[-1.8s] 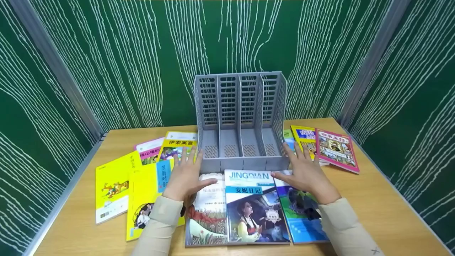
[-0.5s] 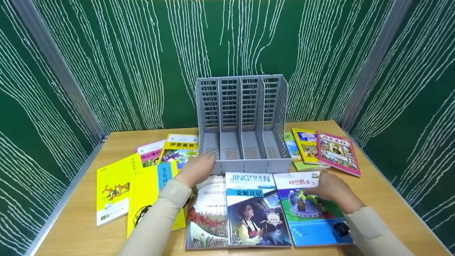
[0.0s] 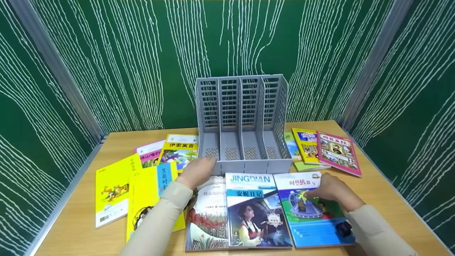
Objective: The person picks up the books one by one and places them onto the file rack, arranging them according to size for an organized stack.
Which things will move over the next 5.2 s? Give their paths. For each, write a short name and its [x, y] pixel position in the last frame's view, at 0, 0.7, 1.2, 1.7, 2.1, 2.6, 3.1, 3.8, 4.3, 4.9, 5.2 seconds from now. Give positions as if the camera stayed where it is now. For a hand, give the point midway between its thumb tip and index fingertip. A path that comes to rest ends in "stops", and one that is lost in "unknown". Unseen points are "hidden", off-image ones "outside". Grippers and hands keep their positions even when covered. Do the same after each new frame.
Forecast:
blue and white book with cartoon time machine cover: [311, 207] [312, 207] [313, 205] [315, 203] [321, 197] [326, 181] [322, 168] [305, 152] [279, 144] [251, 144] [244, 146]
left hand: [223, 162] [225, 162] [227, 161] [227, 161] [227, 160] [226, 162] [226, 162] [233, 150] [236, 135] [240, 128] [243, 127]
right hand: [319, 186] [319, 187] [327, 182] [335, 174] [346, 165] [355, 148] [356, 136] [337, 122] [310, 114] [280, 114] [273, 114]

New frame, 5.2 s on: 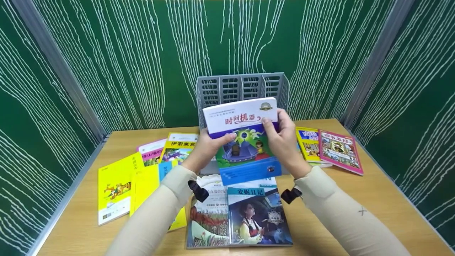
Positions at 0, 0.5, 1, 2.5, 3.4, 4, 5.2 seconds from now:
blue and white book with cartoon time machine cover: [245, 144] [242, 141] [224, 129] [195, 117] [202, 127] stops
left hand: [244, 126] [242, 124] [225, 116] [197, 111] [207, 122] [209, 127] [209, 128]
right hand: [274, 113] [272, 112] [267, 117] [268, 162] stops

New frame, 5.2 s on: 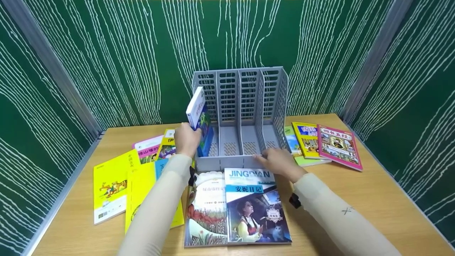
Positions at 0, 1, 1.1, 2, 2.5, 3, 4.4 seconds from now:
left hand: [206, 124] [212, 143] [215, 144] [230, 157] stops
right hand: [265, 157] [278, 160] [278, 161] [273, 177] [271, 176] stops

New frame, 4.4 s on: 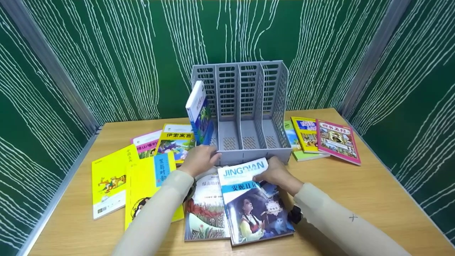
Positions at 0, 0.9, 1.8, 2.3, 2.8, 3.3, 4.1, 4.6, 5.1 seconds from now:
JINGDIAN book with girl on cover: [254, 200] [253, 195] [265, 159] [264, 150] [255, 150] [251, 152] [243, 147] [223, 127] [201, 114]
left hand: [229, 153] [229, 154] [229, 150] [229, 127] [246, 135] [247, 138] [241, 133] [221, 118] [200, 111]
right hand: [268, 172] [271, 154] [294, 123] [294, 116] [285, 118] [280, 121] [277, 118] [275, 123] [268, 140]

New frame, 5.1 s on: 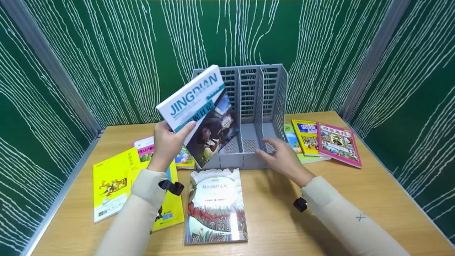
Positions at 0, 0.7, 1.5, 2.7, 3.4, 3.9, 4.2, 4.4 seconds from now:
JINGDIAN book with girl on cover: [200, 117] [189, 112] [202, 118] stops
left hand: [200, 114] [192, 108] [211, 119] [214, 130] [210, 132] [211, 130] [211, 130] [213, 134]

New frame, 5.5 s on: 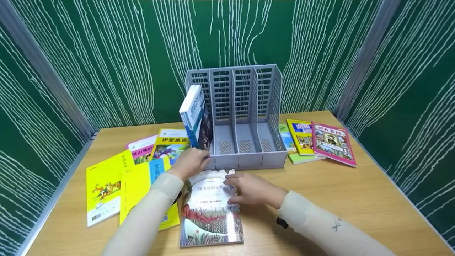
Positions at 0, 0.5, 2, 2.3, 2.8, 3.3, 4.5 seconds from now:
white book with red flower cover: [211, 206] [211, 206] [237, 207] [243, 206] stops
right hand: [235, 191] [226, 195] [248, 196] [255, 196] [261, 189] [260, 188] [258, 181]

